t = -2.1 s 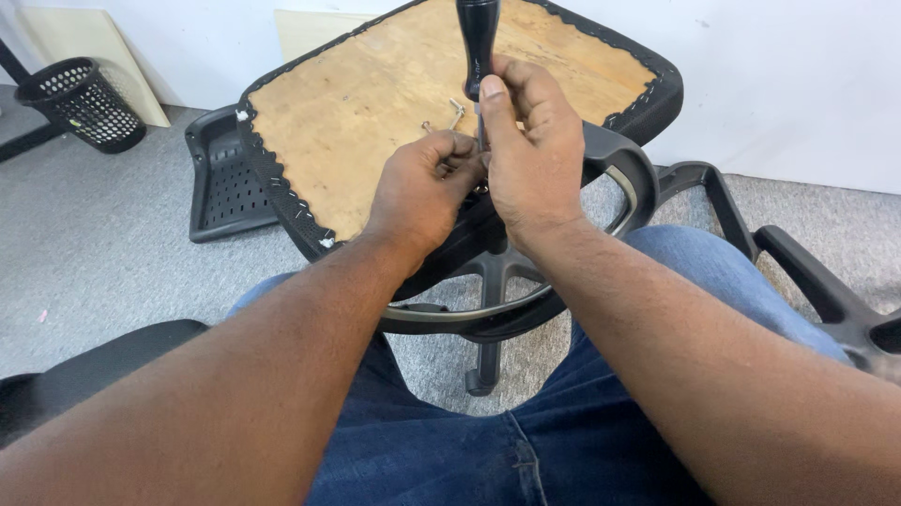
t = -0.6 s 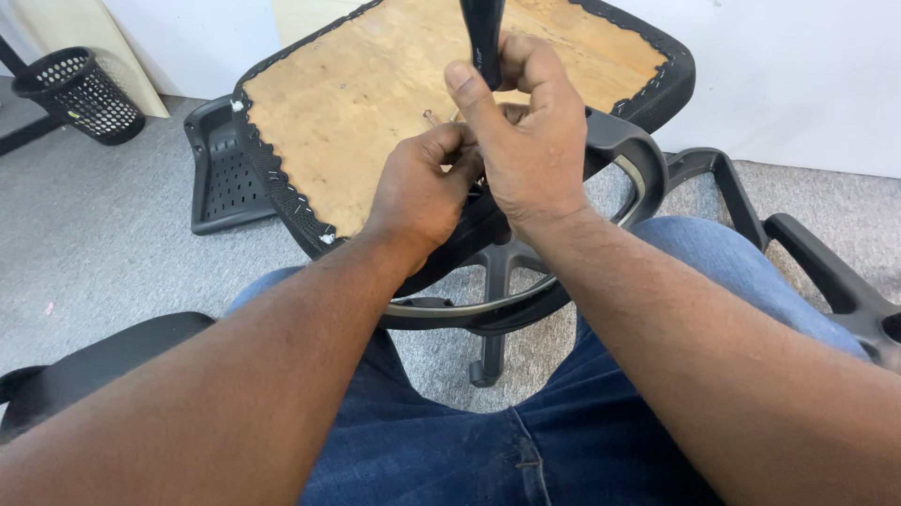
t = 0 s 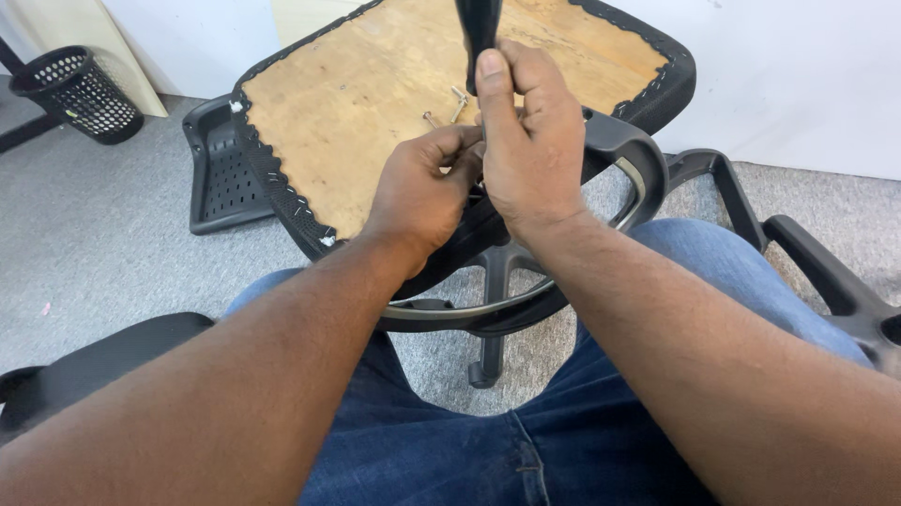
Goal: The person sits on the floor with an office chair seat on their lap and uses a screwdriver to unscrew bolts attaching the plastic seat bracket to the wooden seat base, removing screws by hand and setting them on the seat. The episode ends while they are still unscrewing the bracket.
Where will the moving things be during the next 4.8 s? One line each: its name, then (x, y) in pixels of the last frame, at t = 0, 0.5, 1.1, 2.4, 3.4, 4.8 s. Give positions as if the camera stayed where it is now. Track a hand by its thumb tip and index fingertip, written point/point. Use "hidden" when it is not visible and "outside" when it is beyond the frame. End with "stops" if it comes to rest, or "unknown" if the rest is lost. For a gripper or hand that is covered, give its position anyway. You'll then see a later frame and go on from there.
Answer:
black-handled screwdriver: (479, 51) (492, 58) (479, 53) (484, 68) (483, 88) (484, 72)
right hand: (485, 57)/(478, 48) (466, 72)/(493, 29) (492, 61)/(475, 38) (507, 67)/(490, 47) (477, 62)/(464, 79) (452, 85)/(468, 72)

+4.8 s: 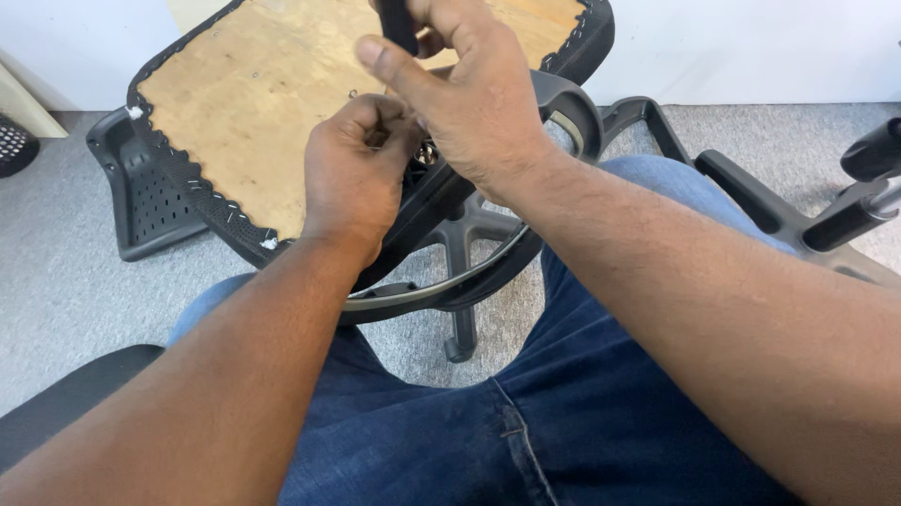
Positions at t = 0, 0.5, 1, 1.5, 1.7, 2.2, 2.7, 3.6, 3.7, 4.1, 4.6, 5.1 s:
black-handled screwdriver: (398, 31) (379, 28) (386, 19) outside outside outside outside outside outside outside outside outside
left hand: (420, 122)/(421, 117) (422, 118)/(422, 112) (421, 120)/(430, 110) (424, 117)/(425, 104) (424, 112)/(421, 111) (418, 110)/(413, 105) (412, 108)/(411, 99) (411, 117)/(406, 108) (413, 109)/(412, 96) (411, 113)/(413, 100) (423, 133)/(409, 116) (429, 137)/(419, 123)
right hand: (365, 49)/(382, 34) (368, 25)/(357, 22) (374, 48)/(382, 19) (383, 17)/outside (385, 38)/(400, 11) (366, 23)/outside (359, 18)/outside (362, 19)/outside (332, 2)/outside outside (374, 5)/outside (363, 27)/(375, 3)

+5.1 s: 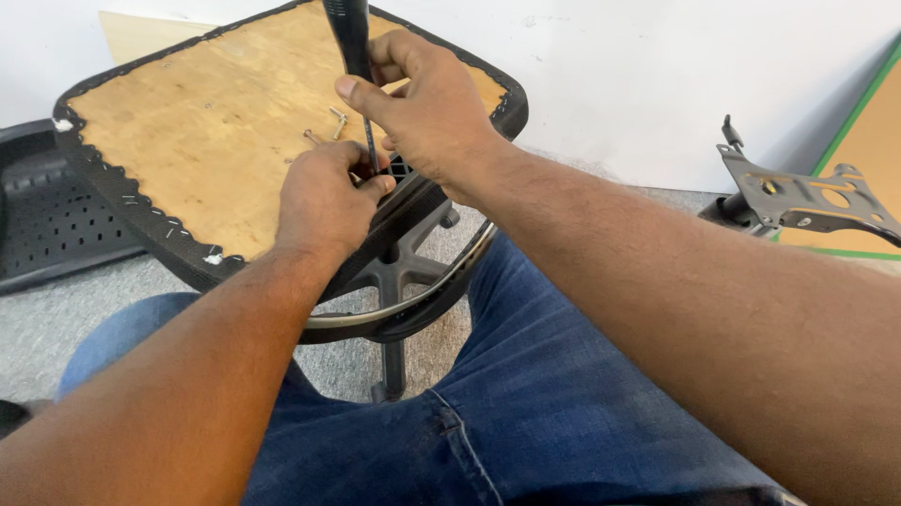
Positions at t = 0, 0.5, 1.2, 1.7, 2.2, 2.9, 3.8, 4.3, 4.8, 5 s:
black-handled screwdriver: (356, 62) (378, 53) (410, 54) (339, 82) (248, 115) (226, 122) (199, 119) (201, 110) (221, 99) (193, 102)
office chair seat with wooden base and armrest: (287, 115) (287, 115) (287, 115) (287, 115) (301, 110) (271, 107) stops
left hand: (390, 183)/(381, 171) (396, 180)/(364, 190) (328, 148)/(309, 114) (230, 200)/(231, 192) (319, 280)/(271, 225) (282, 237)/(272, 233) (263, 239)/(253, 225) (254, 234)/(257, 218) (256, 229)/(251, 217) (249, 222)/(253, 199)
right hand: (347, 89)/(356, 72) (375, 75)/(370, 52) (402, 73)/(397, 58) (333, 96)/(321, 61) (257, 139)/(225, 110) (232, 165)/(222, 130) (186, 174)/(197, 139) (193, 163)/(193, 131) (215, 160)/(223, 130) (192, 143)/(180, 106)

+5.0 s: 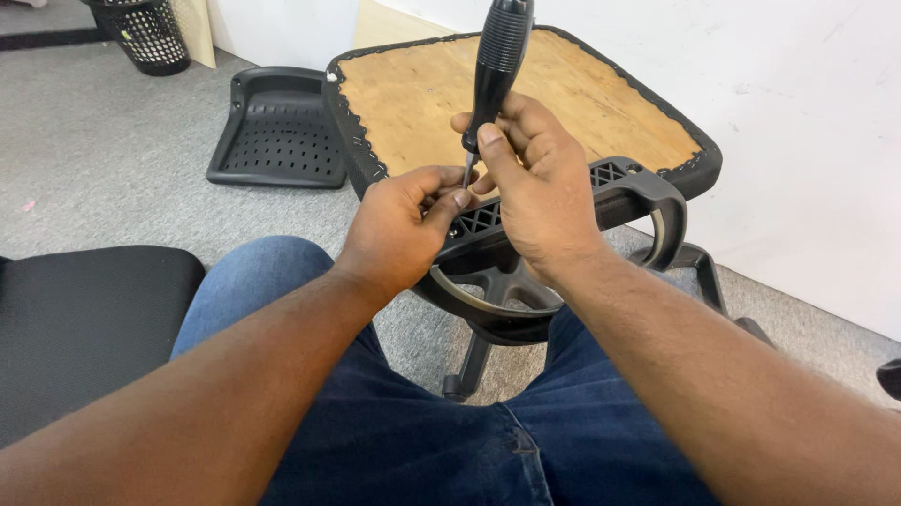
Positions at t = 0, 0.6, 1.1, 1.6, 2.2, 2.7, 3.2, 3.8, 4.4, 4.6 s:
black-handled screwdriver: (489, 96) (493, 96) (509, 110) (669, 137) (661, 159) (654, 165) (682, 141) (666, 168) (663, 144) (664, 146)
office chair seat with wooden base and armrest: (518, 110) (518, 110) (518, 110) (490, 135) (511, 144) (514, 135) stops
left hand: (464, 197)/(472, 180) (477, 200)/(469, 192) (481, 191)/(487, 174) (555, 261)/(546, 200) (511, 253)/(520, 192) (595, 173)/(583, 161) (635, 185)/(645, 177) (656, 166)/(658, 161) (660, 164)/(662, 159) (664, 171)/(657, 158)
right hand: (477, 125)/(472, 95) (468, 125)/(477, 94) (485, 132)/(493, 110) (690, 105)/(678, 119) (681, 146)/(671, 163) (671, 148)/(659, 154) (655, 159)/(665, 143) (667, 169)/(656, 166) (634, 187)/(654, 177) (636, 185)/(645, 189)

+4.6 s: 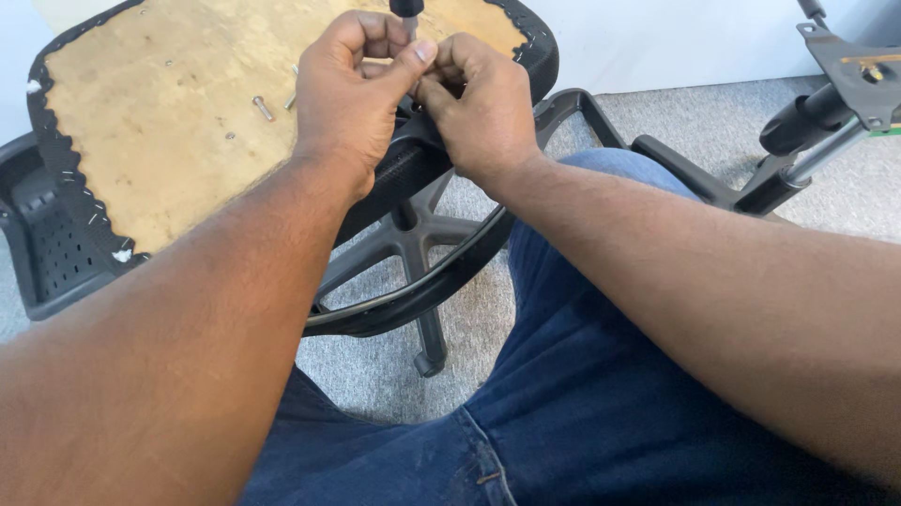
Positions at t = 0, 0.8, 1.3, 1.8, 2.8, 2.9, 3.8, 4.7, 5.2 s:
black-handled screwdriver: (408, 17) (407, 25) (408, 26) (409, 31) (401, 37) (402, 36) (415, 33) (403, 39) (311, 30)
left hand: (426, 49)/(413, 36) (415, 47)/(418, 39) (422, 50)/(421, 42) (418, 46)/(422, 41) (408, 38)/(409, 42) (412, 38)/(411, 44) (419, 52)/(418, 51) (426, 57)/(403, 55) (411, 38)/(390, 63)
right hand: (413, 80)/(427, 80) (412, 74)/(412, 68) (411, 82)/(421, 69) (405, 80)/(414, 70) (403, 79)/(422, 73) (409, 78)/(418, 79) (417, 81)/(413, 75) (437, 91)/(426, 71) (409, 102)/(440, 101)

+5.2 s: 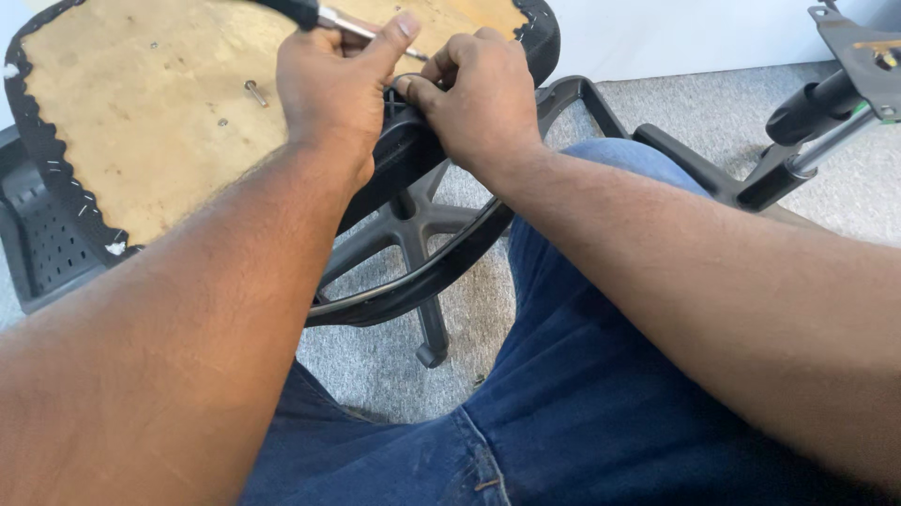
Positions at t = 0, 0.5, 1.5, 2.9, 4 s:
black-handled screwdriver: (303, 11) (253, 11) (260, 14) (257, 9) (248, 11)
left hand: (407, 20)/(386, 46) outside/(364, 52) (367, 5)/(364, 58) (367, 1)/(369, 59) (360, 2)/(359, 45)
right hand: (406, 88)/(438, 86) (417, 77)/(439, 37) (419, 83)/(420, 49) (437, 79)/(426, 40) (422, 88)/(416, 33)

